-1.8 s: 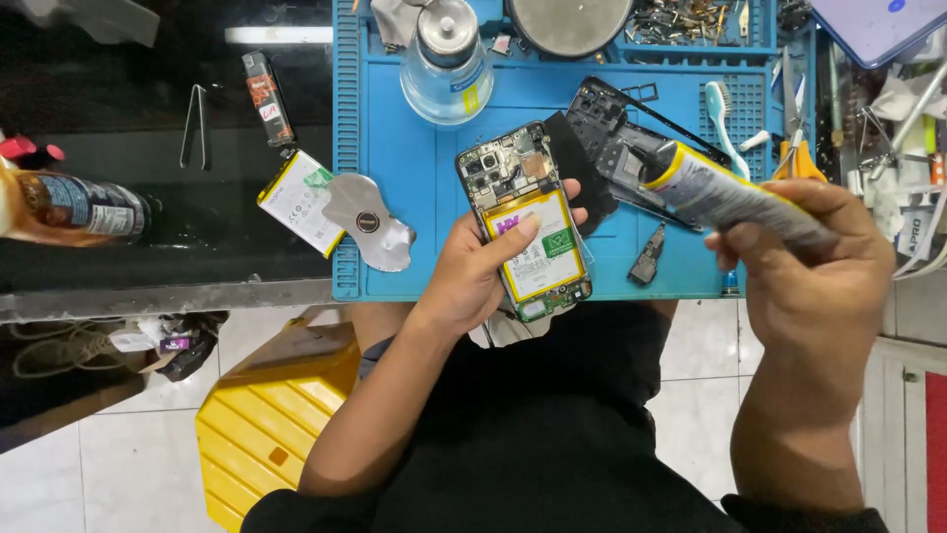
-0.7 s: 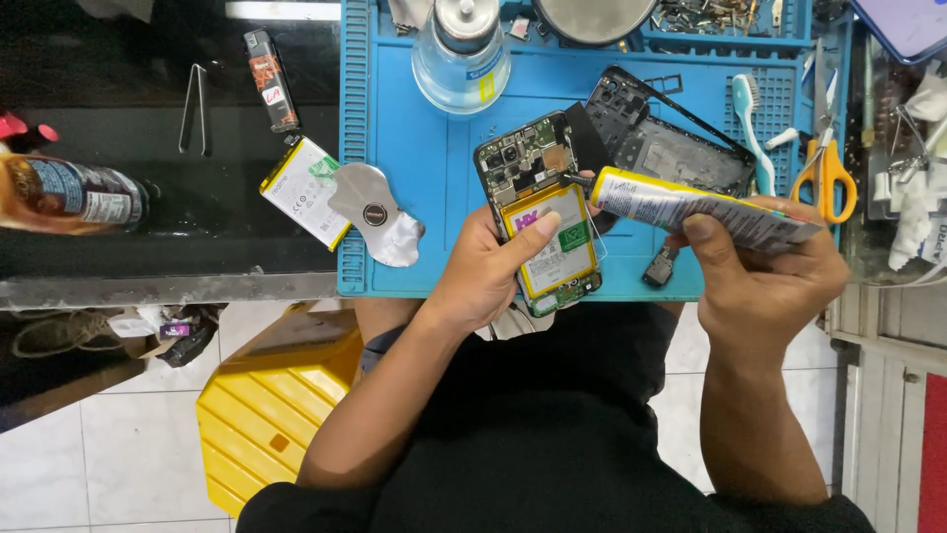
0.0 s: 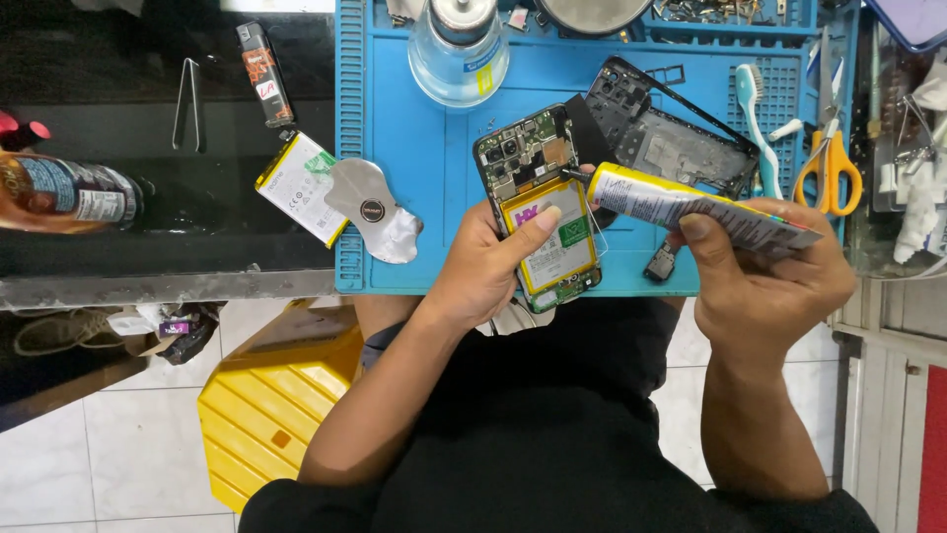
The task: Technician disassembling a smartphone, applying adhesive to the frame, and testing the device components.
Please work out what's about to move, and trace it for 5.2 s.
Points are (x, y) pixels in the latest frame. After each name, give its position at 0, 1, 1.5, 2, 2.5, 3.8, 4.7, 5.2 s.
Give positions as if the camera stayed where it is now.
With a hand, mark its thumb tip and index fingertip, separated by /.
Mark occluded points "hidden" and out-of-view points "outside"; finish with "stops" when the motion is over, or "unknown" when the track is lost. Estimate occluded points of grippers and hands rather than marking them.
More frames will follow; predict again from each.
opened smartphone with exposed battery: (537, 209) (539, 210) (538, 210) (538, 210) (536, 211) (466, 267) (367, 290) (546, 350)
yellow T-7000 glue tube: (695, 209) (701, 212) (701, 214) (700, 214) (712, 210) (528, 231) (410, 245) (578, 308)
small white glue cap: (786, 130) (786, 130) (786, 130) (786, 130) (786, 130) (783, 132) (838, 101) (640, 255)
left hand: (553, 215)/(571, 192) (554, 216)/(571, 190) (554, 215)/(571, 189) (554, 215)/(569, 189) (556, 218)/(572, 170) (475, 288)/(516, 215) (364, 325)/(423, 275) (528, 371)/(566, 369)
right hand: (689, 218)/(728, 222) (691, 220)/(734, 221) (692, 220)/(736, 224) (690, 222)/(733, 224) (707, 217)/(752, 212) (802, 129)/(786, 106) (841, 92)/(871, 70) (649, 266)/(649, 232)

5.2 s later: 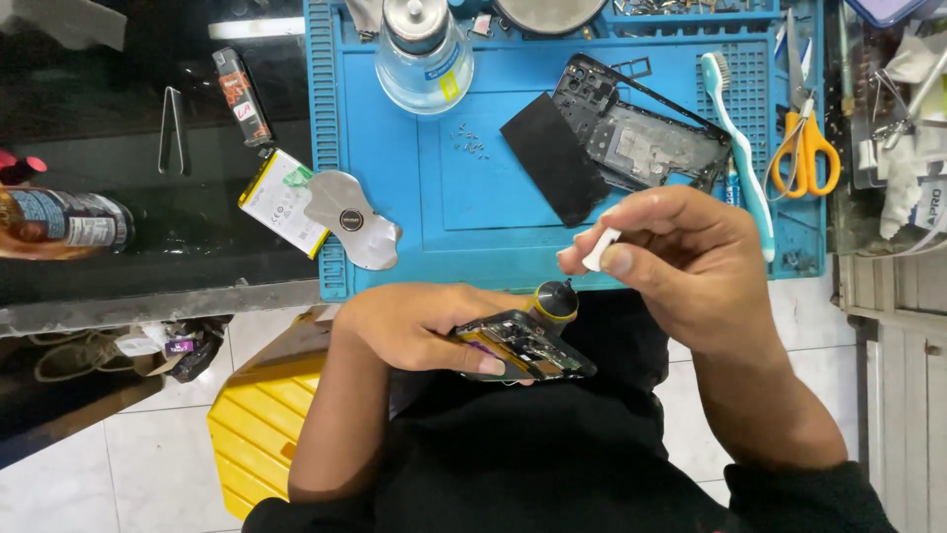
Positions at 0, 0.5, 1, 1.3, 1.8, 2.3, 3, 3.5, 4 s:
opened smartphone with exposed battery: (518, 348) (516, 350) (515, 348) (516, 345) (516, 346) (517, 346) (505, 288) (419, 222) (402, 216)
yellow T-7000 glue tube: (553, 305) (552, 307) (552, 305) (553, 297) (553, 300) (554, 295) (681, 191) (835, 113) (835, 113)
small white glue cap: (601, 249) (584, 255) (585, 252) (583, 248) (587, 246) (578, 252) (737, 33) (791, 13) (791, 13)
left hand: (499, 370)/(540, 366) (496, 372)/(540, 367) (498, 370)/(534, 371) (498, 368)/(532, 373) (498, 370)/(533, 375) (497, 366)/(546, 360) (496, 312)/(542, 282) (410, 229)/(437, 163) (385, 223)/(410, 151)
right hand: (609, 260)/(607, 226) (589, 264)/(586, 232) (587, 263)/(589, 230) (583, 263)/(589, 227) (589, 256)/(593, 223) (574, 263)/(588, 230) (720, 167)/(716, 101) (651, 151)/(676, 90) (580, 182)/(579, 121)

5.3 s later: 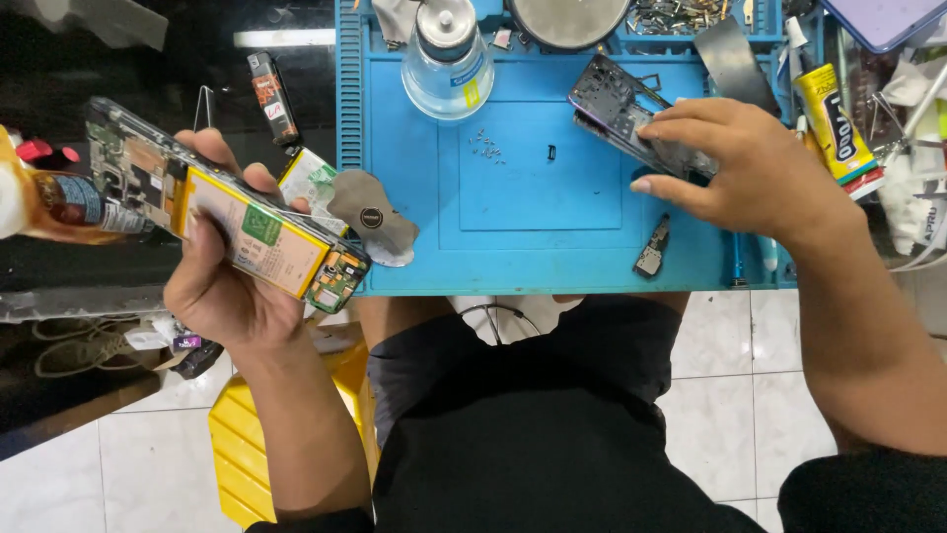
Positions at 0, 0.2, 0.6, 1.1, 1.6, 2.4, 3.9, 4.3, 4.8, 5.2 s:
opened smartphone with exposed battery: (225, 207) (195, 211) (227, 194) (191, 214) (213, 213) (307, 202) (364, 217) (366, 218) (361, 216) (359, 214)
black phone midframe with camera cover: (633, 118) (620, 117) (641, 131) (641, 131) (641, 131) (634, 124) (656, 121) stops
phone back cover, green outside: (651, 151) (621, 149) (647, 154) (647, 154) (647, 154) (641, 149) (658, 138) stops
flat curved metal pry tool: (371, 218) (371, 218) (372, 222) (410, 109) (435, 159) (426, 188) stops
left hand: (205, 219)/(186, 138) (172, 224)/(143, 142) (207, 207)/(183, 119) (174, 232)/(142, 146) (195, 226)/(172, 143) (295, 217)/(293, 144) (350, 224)/(345, 159) (348, 223)/(348, 157) (339, 223)/(343, 156) (339, 220)/(347, 153)
right hand: (644, 190)/(640, 133) (629, 209)/(636, 138) (380, 260)/(417, 189) (443, 138)/(451, 128) (467, 161)/(462, 162) (648, 199)/(654, 178) (607, 362)/(609, 352) (592, 376)/(591, 367) (574, 373)/(571, 361) (565, 368)/(561, 356)

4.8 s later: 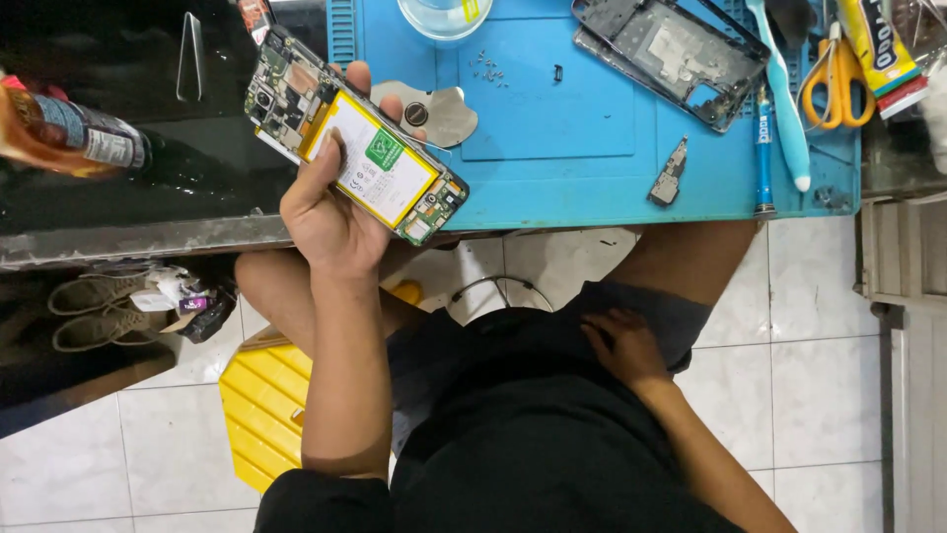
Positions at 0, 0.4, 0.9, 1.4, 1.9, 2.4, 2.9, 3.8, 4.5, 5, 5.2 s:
opened smartphone with exposed battery: (355, 139) (353, 138) (349, 142) (358, 145) (369, 147) (384, 151) (494, 152) (436, 159) (294, 182) (310, 182) (311, 184)
black phone midframe with camera cover: (669, 41) (669, 41) (669, 41) (669, 41) (669, 41) (669, 41) (669, 41) outside (644, 51) (653, 57) (669, 46)
phone back cover, green outside: (672, 58) (672, 58) (672, 58) (672, 58) (672, 58) (672, 58) (672, 58) (725, 4) (656, 74) stops
left hand: (330, 141)/(334, 74) (330, 139)/(338, 72) (325, 140)/(326, 67) (200, 232)/(117, 91) (200, 198)/(104, 53) (361, 170)/(352, 69) (492, 148)/(497, 95) (417, 163)/(423, 105) (270, 189)/(251, 119) (290, 193)/(269, 128) (289, 192)/(272, 128)
right hand: (585, 330)/(582, 319) (576, 324)/(571, 312) (560, 318)/(557, 303) (409, 432)/(389, 299) (437, 391)/(428, 321) (583, 274)/(579, 254) (668, 111)/(704, 60) (796, 15)/outside (672, 120)/(675, 101) (702, 107)/(716, 91) (769, 44)/(780, 31)

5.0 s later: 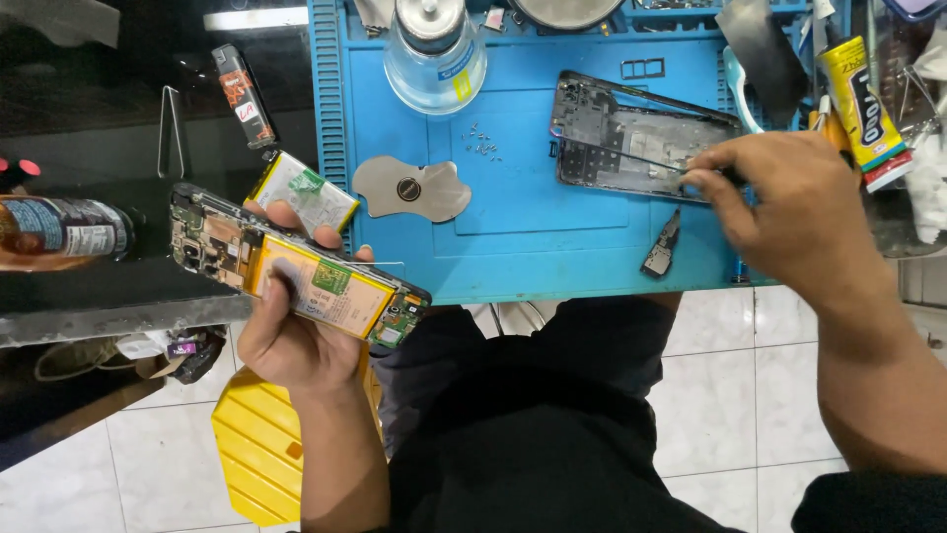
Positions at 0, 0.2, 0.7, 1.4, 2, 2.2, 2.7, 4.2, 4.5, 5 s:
opened smartphone with exposed battery: (296, 266) (297, 267) (300, 271) (332, 266) (345, 258) (346, 256) (351, 261) (532, 222) stops
black phone midframe with camera cover: (639, 126) (655, 118) (739, 90) (717, 96) stops
small black speaker module: (661, 246) (661, 246) (661, 246) (661, 246) (685, 251) (685, 251) (668, 252) hidden hidden hidden
left hand: (276, 282)/(252, 213) (275, 281)/(256, 212) (281, 283)/(260, 214) (315, 280)/(302, 211) (330, 268)/(319, 198) (328, 267)/(320, 196) (334, 271)/(326, 204) (549, 233)/(547, 162) (543, 232)/(553, 164) (541, 231)/(554, 163)
right hand: (688, 181)/(702, 164) (753, 127)/(764, 113) (846, 72)/(833, 89) (733, 157)/(749, 147) (702, 243)/(690, 248) (697, 240)/(689, 252) (685, 243)/(688, 240) (580, 299)/(604, 223) (590, 291)/(611, 228) (585, 274)/(607, 219)

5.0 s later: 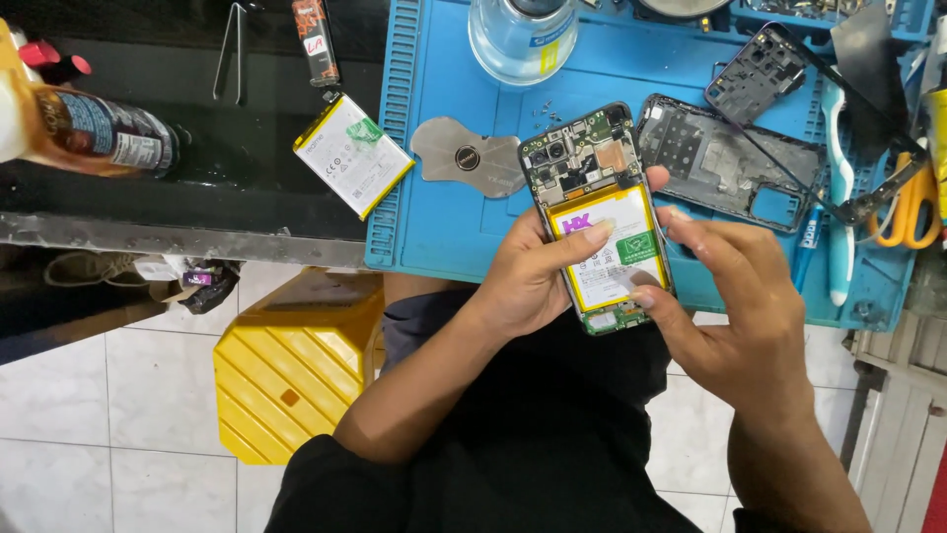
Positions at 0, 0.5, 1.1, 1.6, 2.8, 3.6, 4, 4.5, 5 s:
opened smartphone with exposed battery: (595, 218) (598, 226) (595, 226) (601, 223) (616, 248) (660, 245) stops
loose yellow-edged Realme battery: (354, 155) (354, 155) (354, 155) (354, 155) (349, 154) (610, 344) (607, 359) (614, 355) (601, 321)
left hand: (609, 231)/(632, 162) (616, 230)/(643, 174) (614, 228)/(636, 162) (613, 234)/(633, 192) (405, 176)/(292, 145) (651, 351)/(669, 262) (653, 366)/(666, 304) (663, 352)/(672, 316) (642, 315)/(658, 283)
right hand: (640, 282)/(683, 231) (633, 271)/(673, 211) (641, 276)/(681, 213) (577, 328)/(682, 219) (645, 313)/(674, 193) (699, 269)/(704, 266) (715, 330)/(717, 293) (709, 320)/(706, 319) (673, 299)/(688, 288)

